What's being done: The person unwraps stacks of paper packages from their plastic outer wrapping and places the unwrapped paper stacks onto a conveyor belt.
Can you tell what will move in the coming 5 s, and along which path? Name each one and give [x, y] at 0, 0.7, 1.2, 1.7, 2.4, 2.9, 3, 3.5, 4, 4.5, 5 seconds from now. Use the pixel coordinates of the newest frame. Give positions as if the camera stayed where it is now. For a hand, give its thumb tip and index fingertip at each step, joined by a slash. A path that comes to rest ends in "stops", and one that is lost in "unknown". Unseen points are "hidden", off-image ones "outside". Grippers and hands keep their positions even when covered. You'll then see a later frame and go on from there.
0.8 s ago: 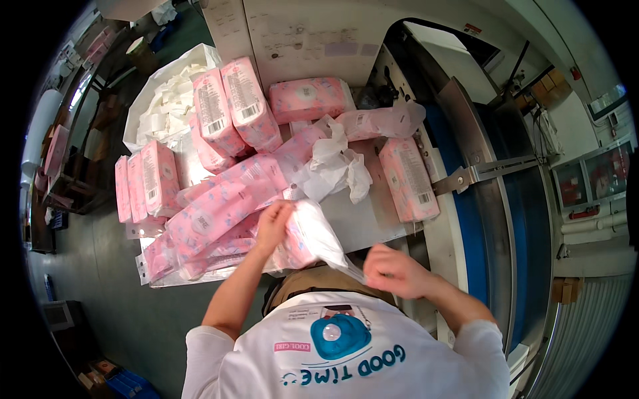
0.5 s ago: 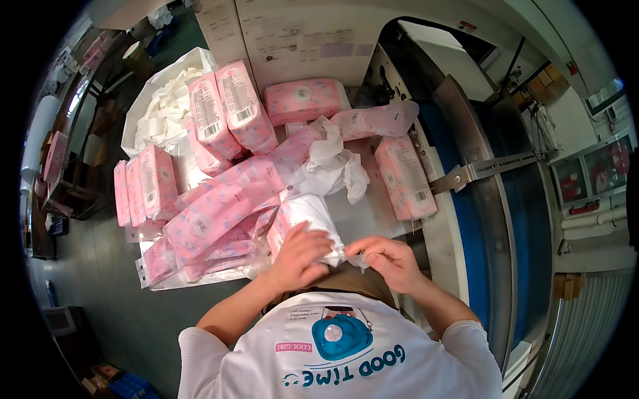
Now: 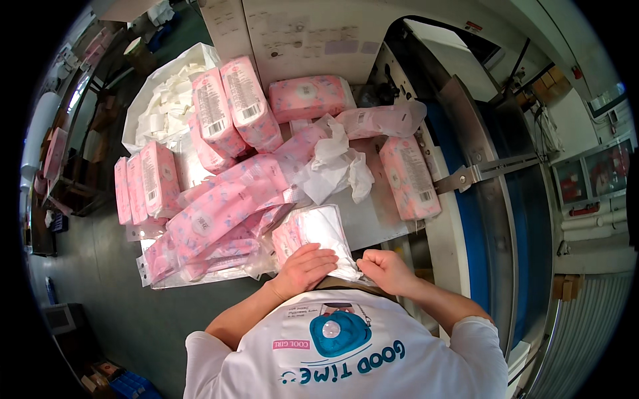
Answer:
pink printed plastic wrapper: [300, 239] [280, 230] [299, 222] [360, 215] [292, 247] [130, 232] [163, 213] [224, 238] stops
white paper stack: [321, 235] [304, 219] [342, 206] [362, 217] [362, 220] [354, 223] [351, 223] [341, 232] [358, 223] [361, 221] [364, 219]
crumpled white paper sheet: hidden [322, 247] [485, 204] [450, 242] [323, 236] [320, 224] [314, 228] [326, 127] stops
small bunch of folded white sheets: hidden hidden hidden hidden hidden hidden hidden hidden [316, 239] [317, 235] [290, 222]
left hand: [325, 271]/[334, 265] [311, 264]/[309, 239] [341, 242]/[347, 232] [358, 223]/[359, 208] [261, 261]/[264, 267] [153, 235]/[147, 220] [230, 192]/[227, 189] [286, 236]/[288, 237] [300, 230]/[313, 233] [321, 243]/[317, 229] [272, 225]/[273, 215]
right hand: [358, 262]/[369, 273] [322, 241]/[329, 227] [501, 217]/[497, 209] [466, 244]/[468, 236] [327, 243]/[328, 241] [325, 241]/[325, 243] [319, 242]/[318, 244] [338, 186]/[326, 164] [388, 213]/[398, 195] [331, 233]/[338, 205] [326, 235]/[330, 206]

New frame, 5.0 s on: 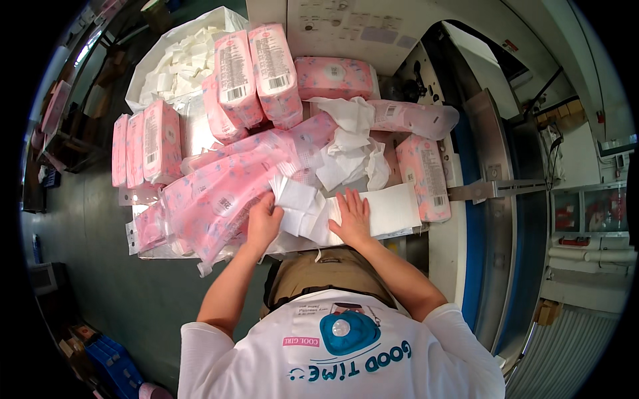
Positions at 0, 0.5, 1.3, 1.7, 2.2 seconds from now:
small bunch of folded white sheets: [299, 205] [335, 151] [338, 170] stops
translucent pink plastic wrapper: [412, 119] [412, 119] [408, 112] [399, 108] [405, 104]
left hand: [279, 206]/[281, 196] [310, 174]/[305, 157] [332, 228]/[326, 219] [331, 230]/[328, 220] [331, 232]/[331, 221]
right hand: [332, 223]/[340, 194] [331, 222]/[339, 193] [433, 121]/[432, 119] [416, 101]/[423, 106] [412, 110]/[411, 102]

